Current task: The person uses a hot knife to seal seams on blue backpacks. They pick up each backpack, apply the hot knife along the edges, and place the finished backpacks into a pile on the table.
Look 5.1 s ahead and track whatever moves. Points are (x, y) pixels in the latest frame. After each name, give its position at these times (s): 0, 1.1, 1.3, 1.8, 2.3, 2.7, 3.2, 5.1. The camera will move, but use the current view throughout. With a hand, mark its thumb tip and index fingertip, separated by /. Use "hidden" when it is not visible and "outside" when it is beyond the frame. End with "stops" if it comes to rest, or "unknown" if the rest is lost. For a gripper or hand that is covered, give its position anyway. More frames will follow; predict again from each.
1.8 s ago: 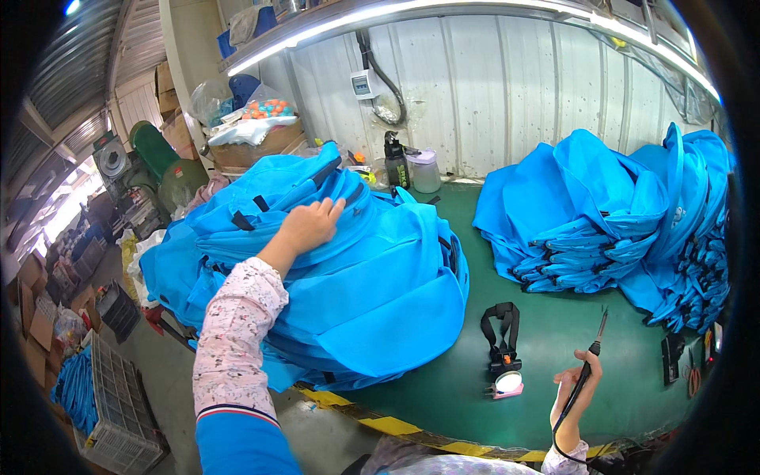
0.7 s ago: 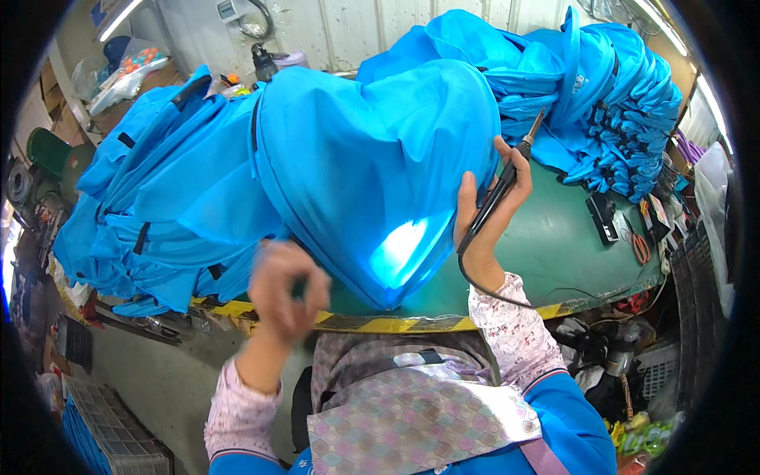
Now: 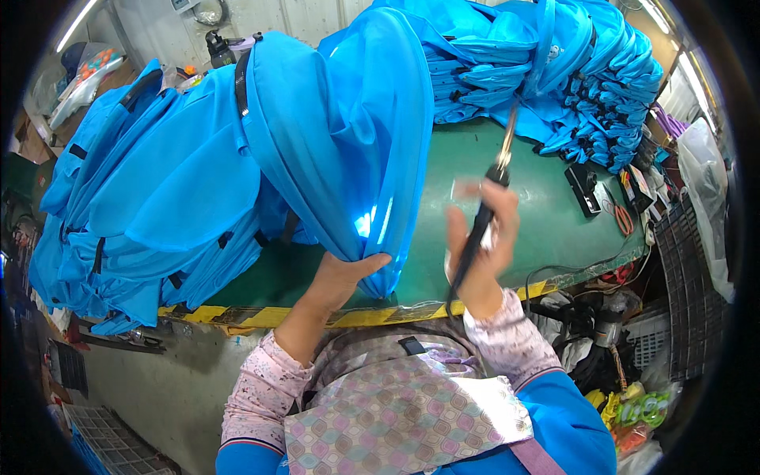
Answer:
black corded hot knife: (489, 199) (431, 218) (421, 217) (436, 226) (431, 320) (498, 267) (487, 194) (470, 310)
blue fabric backpack with bear print: (338, 148) (355, 151) (355, 156) (366, 154) (377, 153) (378, 154) (395, 139) (372, 152)
left hand: (385, 256)/(377, 227) (367, 255)/(349, 234) (373, 259)/(361, 246) (396, 261)/(390, 246) (395, 257)/(385, 244) (395, 260)/(380, 244) (391, 174)/(347, 139) (387, 253)/(372, 226)
right hand: (439, 212)/(478, 184) (405, 233)/(407, 217) (392, 240)/(395, 217) (408, 238)/(418, 219) (408, 302)/(411, 289) (470, 257)/(485, 240) (445, 200)/(473, 178) (435, 289)/(444, 271)

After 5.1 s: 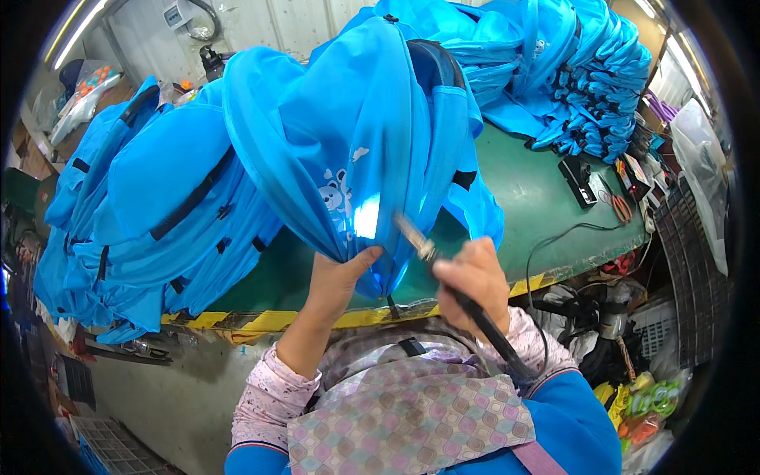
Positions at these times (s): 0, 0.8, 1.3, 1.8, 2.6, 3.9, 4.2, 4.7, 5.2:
black corded hot knife: (461, 297) (460, 295) (446, 231) (411, 317) (504, 146) (518, 139) (487, 150) (496, 159) (554, 127)
blue fabric backpack with bear print: (356, 148) (367, 149) (402, 150) (400, 146) (390, 122) (437, 35) stops
blue fabric backpack with bear print: (166, 184) (166, 184) (166, 184) (166, 184) (166, 184) (166, 184) (166, 184) (116, 131) (142, 95)
left hand: (378, 248)/(363, 223) (378, 248)/(367, 228) (369, 260)/(364, 252) (368, 250)/(365, 249) (419, 250)/(381, 212) (236, 242)/(244, 210) (96, 158)/(81, 126) (55, 98)/(57, 83) unknown
right hand: (425, 279)/(430, 257) (425, 289)/(430, 265) (417, 246)/(425, 220) (388, 301)/(387, 280) (471, 141)/(504, 112) (506, 146)/(514, 126) (468, 165)/(480, 135) (475, 171)/(488, 143) (521, 143)/(552, 84)

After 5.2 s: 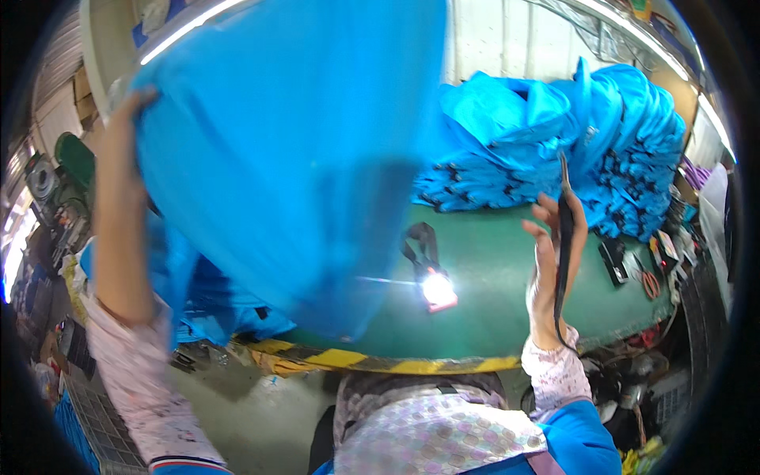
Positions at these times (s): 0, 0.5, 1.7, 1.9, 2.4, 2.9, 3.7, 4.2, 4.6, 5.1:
black corded hot knife: (565, 226) (577, 256) (502, 263) (517, 313) (479, 354) (490, 291) (476, 287) (457, 349) (503, 306) (540, 289)
blue fabric backpack with bear print: (297, 154) (394, 210) (414, 214) (406, 219) (407, 217) (406, 214) (421, 233) (423, 228) (421, 225) (423, 235)
left hand: (145, 94)/(151, 99) (292, 259)/(254, 230) (449, 303)/(444, 289) (446, 304)/(442, 294) (443, 303)/(437, 294) (438, 306)/(433, 293) (432, 307)/(423, 292) (428, 304)/(419, 291) (427, 303)/(416, 293) (419, 316)/(406, 300)
right hand: (542, 238)/(571, 195) (532, 241)/(586, 227) (465, 279)/(501, 255) (491, 311)/(502, 294) (467, 338)/(468, 329) (466, 303)/(474, 290) (457, 302)/(464, 285) (439, 331)/(439, 320) (516, 299)/(497, 295) (527, 289)/(536, 271)

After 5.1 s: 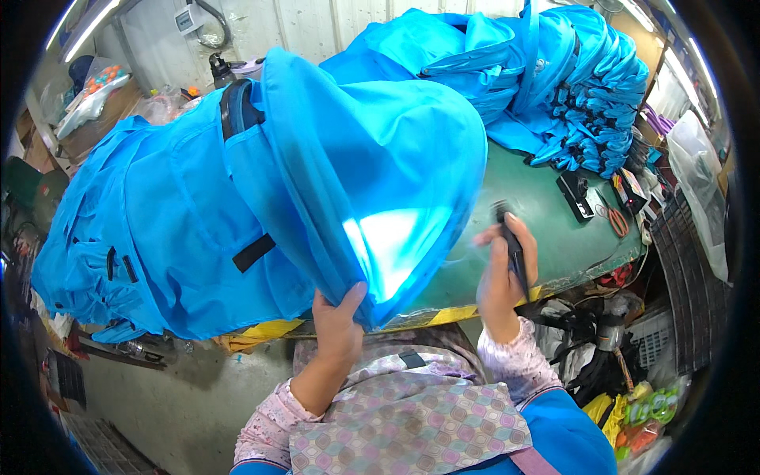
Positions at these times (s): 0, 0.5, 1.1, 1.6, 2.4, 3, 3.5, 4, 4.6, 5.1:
black corded hot knife: (512, 241) (488, 165) (603, 197) (469, 188) (426, 335) (456, 239) (455, 312) (405, 333) (510, 198) (548, 141)
blue fabric backpack with bear print: (356, 184) (369, 182) (354, 224) (331, 187) (375, 176) (377, 168) (408, 177) (406, 173) (380, 152) (441, 14)
left hand: (359, 285)/(342, 266) (368, 177)/(315, 111) outside (363, 318)/(348, 285) (376, 267)/(365, 250) (371, 271)/(359, 261) (373, 272)/(364, 266) (371, 272)/(361, 270) (403, 270)/(354, 232) (430, 63)/(415, 28)
right hand: (494, 241)/(504, 217) (444, 174)/(477, 145) (529, 166)/(617, 163) (429, 190)/(464, 165) (407, 317)/(408, 305) (420, 253)/(438, 234) (417, 301)/(423, 277) (383, 313)/(383, 296) (487, 188)/(522, 168) (515, 145)/(550, 129)

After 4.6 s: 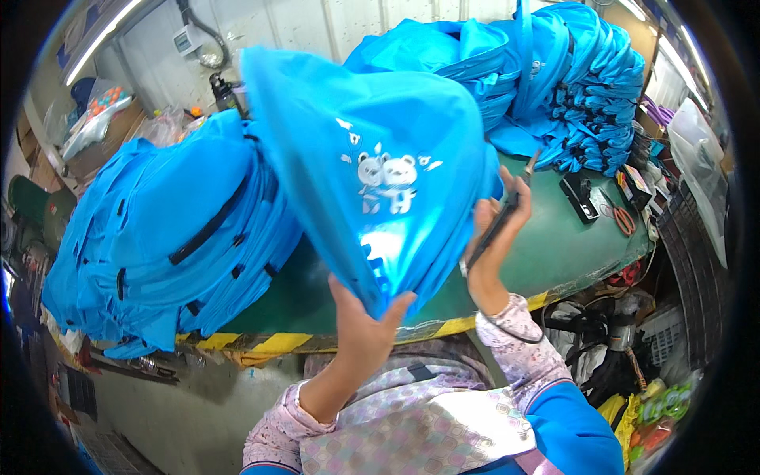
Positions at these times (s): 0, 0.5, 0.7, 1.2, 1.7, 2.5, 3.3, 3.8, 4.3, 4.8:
black corded hot knife: (507, 210) (544, 149) (526, 163) (539, 165) (493, 218) (476, 192) (461, 284) (428, 349) (426, 271) (381, 260)
blue fabric backpack with bear print: (374, 172) (424, 28) (430, 6) (435, 55) stops
blue fabric backpack with bear print: (178, 214) (178, 214) (178, 214) (178, 214) (182, 212) (317, 212) (337, 196) (333, 200) (332, 196) (347, 196)
left hand: (402, 288)/(353, 252) (422, 77)/(404, 42) (440, 36)/(424, 13) (431, 192)/(443, 169) (144, 210)/(152, 178) (254, 290)/(205, 272) (380, 291)/(367, 266) (378, 288)/(375, 266) (374, 289)/(362, 265) (365, 298)/(358, 274)
right hand: (483, 201)/(518, 178) (509, 157)/(545, 136) (506, 172)/(528, 156) (528, 170)/(538, 156) (461, 234)/(486, 199) (428, 191)/(484, 162) (428, 293)/(442, 274) (413, 330)/(409, 323) (402, 293)/(403, 276) (362, 280)/(361, 262)

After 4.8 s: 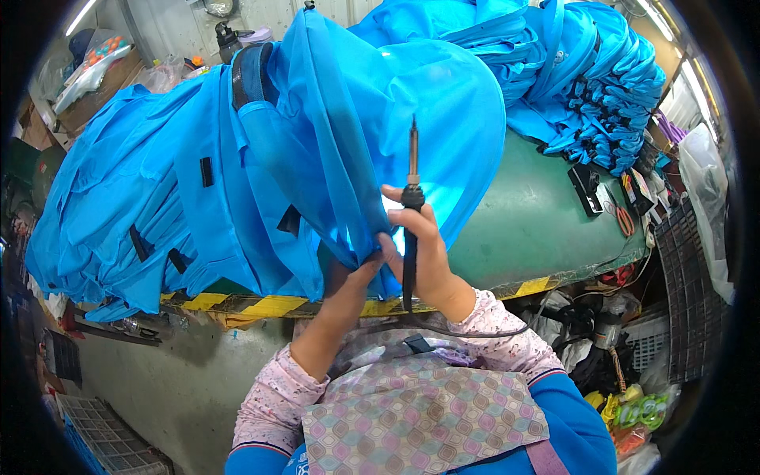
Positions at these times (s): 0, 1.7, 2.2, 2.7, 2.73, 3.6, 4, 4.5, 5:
black corded hot knife: (412, 214) (553, 199) (546, 239) (483, 182) (482, 184) (443, 331) (476, 284) (477, 239) (451, 326)
blue fabric backpack with bear print: (362, 148) (371, 157) (331, 176) (359, 158) (361, 160) (404, 159) (405, 156) (434, 152) (442, 148)
left hand: (380, 257)/(373, 231) (349, 18)/(330, 10) outside (375, 262)/(372, 246) (376, 255)/(370, 242) (398, 244)/(395, 241) (394, 247)/(389, 242) (392, 260)/(387, 253) (399, 250)/(387, 254)
right hand: (384, 236)/(394, 212) (499, 180)/(562, 159) (474, 218)/(543, 230) (427, 186)/(480, 157) (420, 192)/(477, 159) (425, 308)/(427, 299) (444, 275)/(456, 259) (438, 253)/(460, 232) (422, 301)/(427, 288)

